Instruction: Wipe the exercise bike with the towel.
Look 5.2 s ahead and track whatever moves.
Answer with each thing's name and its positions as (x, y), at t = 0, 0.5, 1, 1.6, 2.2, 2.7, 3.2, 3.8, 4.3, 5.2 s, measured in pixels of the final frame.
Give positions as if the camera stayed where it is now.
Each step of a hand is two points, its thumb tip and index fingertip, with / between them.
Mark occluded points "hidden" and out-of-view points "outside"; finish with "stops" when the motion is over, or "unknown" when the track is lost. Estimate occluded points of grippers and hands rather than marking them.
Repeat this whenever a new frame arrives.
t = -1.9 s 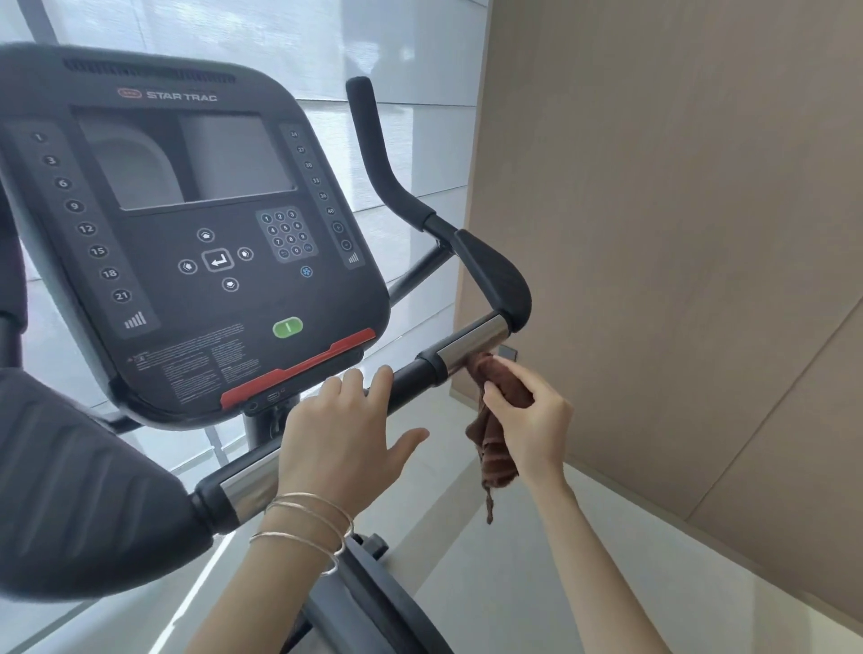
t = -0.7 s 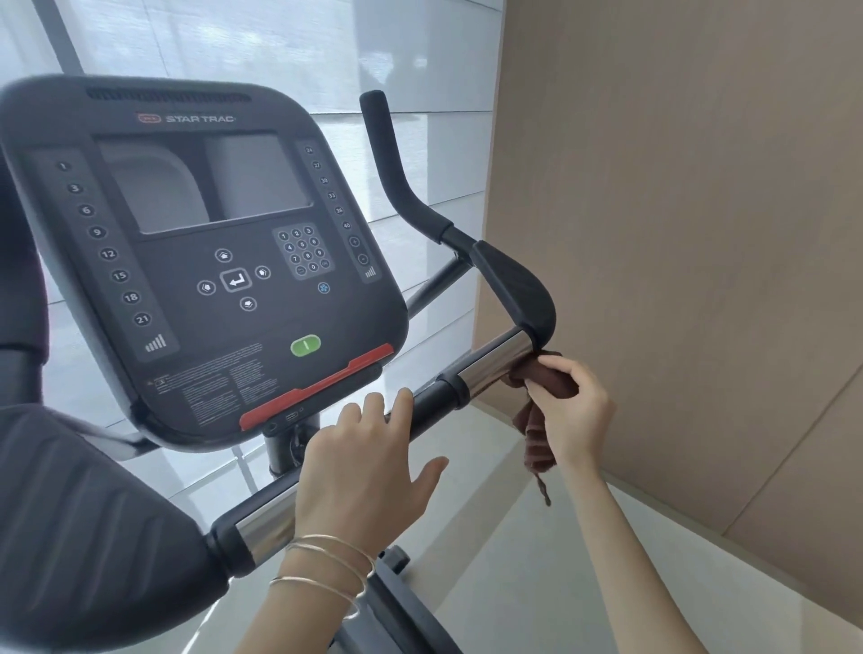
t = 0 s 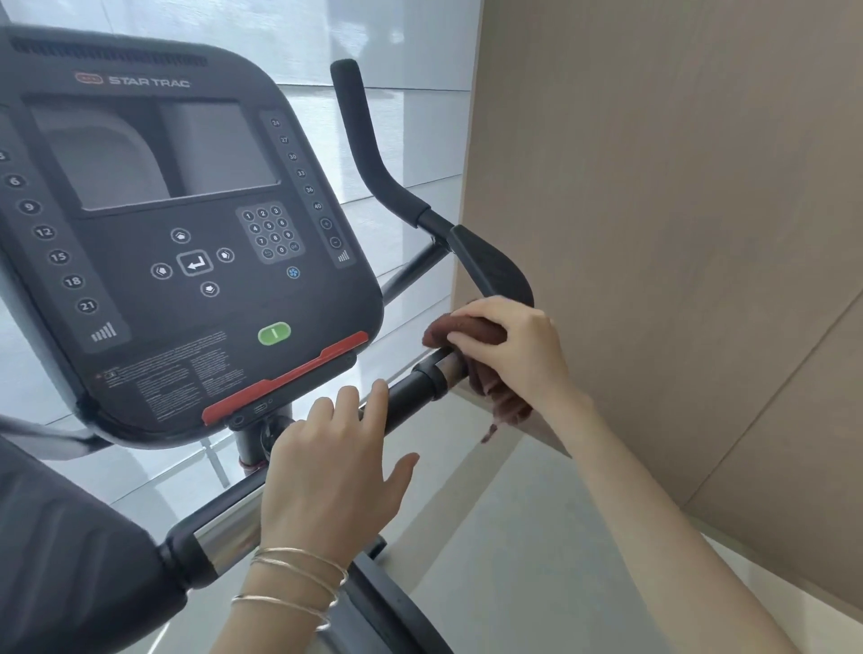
brown towel: (479, 360) (482, 401) outside outside outside outside outside outside outside outside
left hand: (419, 447)/(376, 384) (423, 449)/(382, 391) outside/(494, 629) outside outside outside outside stops
right hand: (457, 330)/(452, 316) (466, 360)/(465, 343) outside outside outside outside outside outside outside outside

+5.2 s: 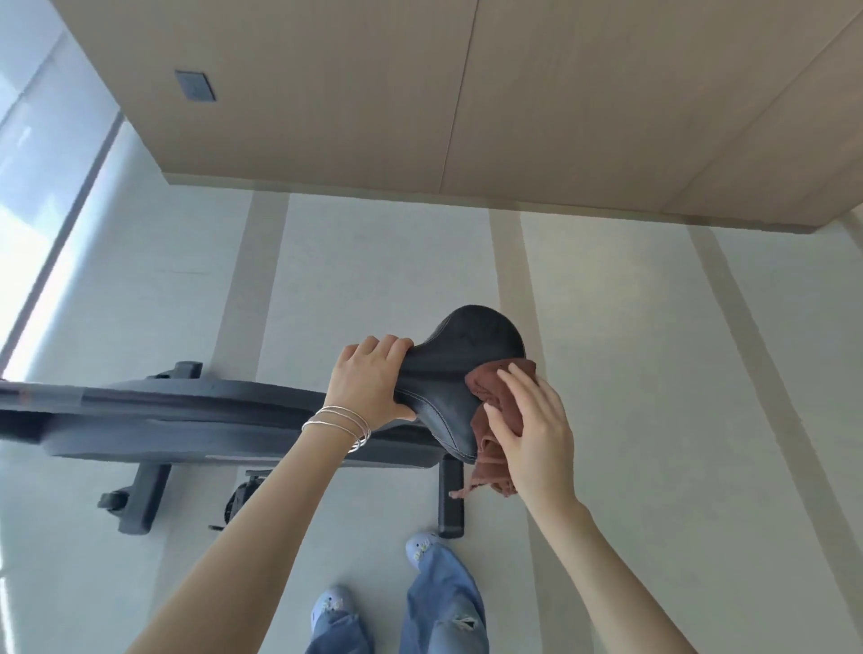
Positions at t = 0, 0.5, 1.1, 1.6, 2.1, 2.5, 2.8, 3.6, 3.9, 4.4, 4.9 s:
brown towel: (495, 422) (500, 390) (508, 387) (497, 353) (483, 343) (506, 339) (495, 343) (485, 351) (462, 360) (514, 332) (481, 322)
left hand: (415, 410)/(408, 347) (419, 402)/(374, 333) (497, 429)/(424, 396) (500, 427)/(425, 392) (528, 379)/(425, 405) (525, 381)/(427, 405) (524, 383)/(428, 404) (522, 382)/(426, 408) (519, 384)/(441, 438) stops
right hand: (491, 408)/(501, 375) (489, 378)/(488, 341) (499, 376)/(487, 343) (473, 351)/(445, 331) (453, 355)/(420, 347) (496, 340)/(469, 328) (475, 344)/(445, 333) (479, 359)/(450, 350) (420, 386)/(391, 382) (513, 339)/(489, 340) (454, 327)/(431, 323)

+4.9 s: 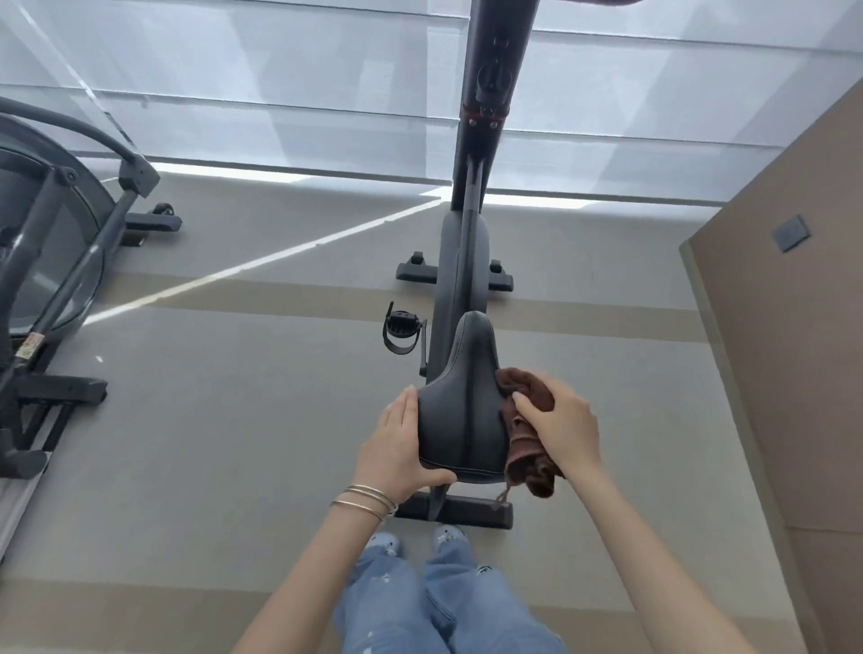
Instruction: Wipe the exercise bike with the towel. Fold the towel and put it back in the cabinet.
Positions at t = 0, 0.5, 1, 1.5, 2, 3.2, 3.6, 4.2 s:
brown towel: (526, 430) (469, 419) (512, 456) outside outside hidden hidden hidden
left hand: (457, 469)/(413, 379) (385, 455)/(374, 381) (423, 458)/(436, 381) (535, 567)/(587, 520) outside unknown
right hand: (515, 397)/(518, 377) (444, 381)/(453, 359) (505, 443)/(509, 415) outside/(631, 650) outside unknown

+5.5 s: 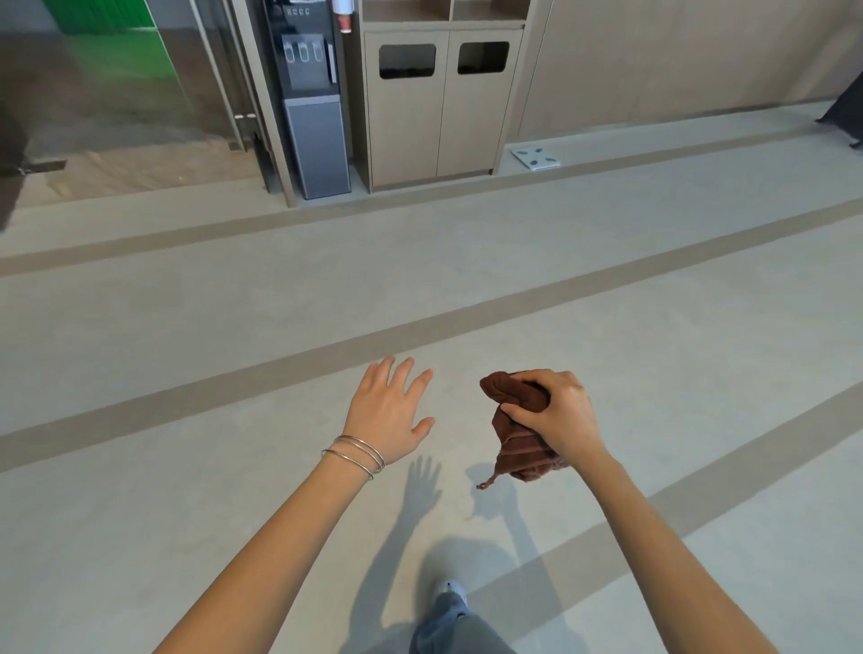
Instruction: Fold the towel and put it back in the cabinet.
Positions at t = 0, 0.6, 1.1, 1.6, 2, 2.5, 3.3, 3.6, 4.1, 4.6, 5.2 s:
brown towel: (520, 427) (510, 280) (477, 203) (485, 146) (495, 124) (485, 80) (500, 53) (510, 43) (509, 28) (507, 17) (498, 15)
left hand: (433, 412)/(427, 362) (450, 281)/(446, 250) (430, 202)/(429, 178) (448, 146)/(445, 127) (466, 119)/(463, 104) (460, 82)/(460, 70) (476, 50)/(475, 41) (489, 42)/(487, 35) (486, 33)/(484, 26) (486, 25)/(484, 18) (486, 23)/(480, 17)
right hand: (504, 406)/(509, 381) (498, 266)/(501, 251) (468, 191)/(470, 181) (477, 136)/(479, 128) (488, 114)/(489, 109) (480, 71)/(482, 67) (495, 45)/(497, 42) (505, 37)/(506, 33) (505, 22)/(506, 19) (502, 11)/(502, 8) (493, 7)/(492, 7)

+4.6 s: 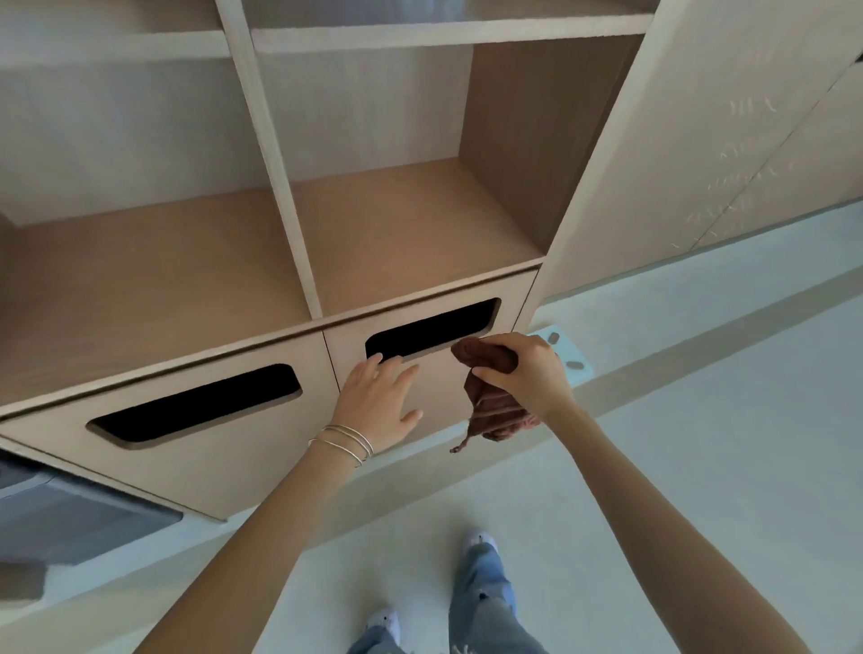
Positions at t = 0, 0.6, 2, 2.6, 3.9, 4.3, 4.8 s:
brown towel: (494, 391) (470, 288) (409, 261) (418, 242) (410, 253) (406, 264) (407, 245)
left hand: (422, 406)/(416, 360) (429, 327)/(415, 295) (375, 255)/(401, 238) (406, 271)/(410, 238) (372, 225)/(380, 215) (386, 244)/(371, 235) (384, 231)/(367, 202)
right hand: (477, 368)/(478, 345) (453, 270)/(452, 256) (459, 236)/(441, 229) (438, 223)/(433, 221) (444, 205)/(431, 206) (420, 229)/(413, 222) (434, 211)/(422, 197)

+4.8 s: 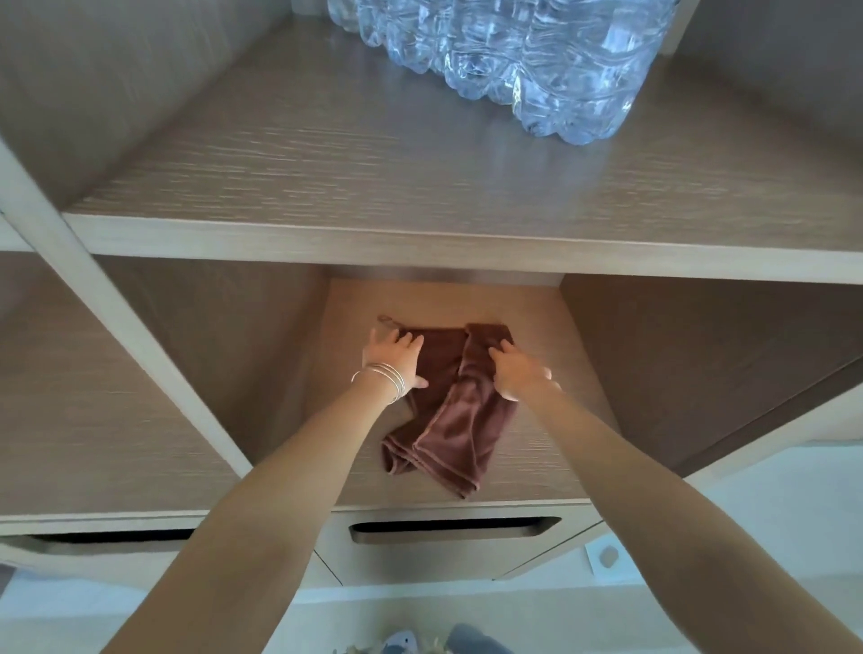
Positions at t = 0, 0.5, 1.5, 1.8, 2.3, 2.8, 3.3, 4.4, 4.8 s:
brown towel: (452, 402) (456, 401) (462, 429) (468, 432) (476, 437) (469, 435) (500, 408) (481, 414) (479, 416)
left hand: (425, 376)/(419, 331) (412, 435)/(427, 413) (421, 449)/(426, 429) (464, 397)/(479, 377) (429, 398)/(444, 392) (435, 371)/(443, 360) (411, 411)/(425, 404) (371, 371)/(384, 370) (415, 391)/(415, 378)
right hand: (501, 369)/(491, 342) (458, 481)/(460, 447) (521, 474)/(522, 472) (542, 477)/(551, 465) (558, 397)/(546, 386) (574, 405)/(559, 391) (598, 443)/(585, 431) (582, 392)/(556, 395) (490, 426)/(481, 410)

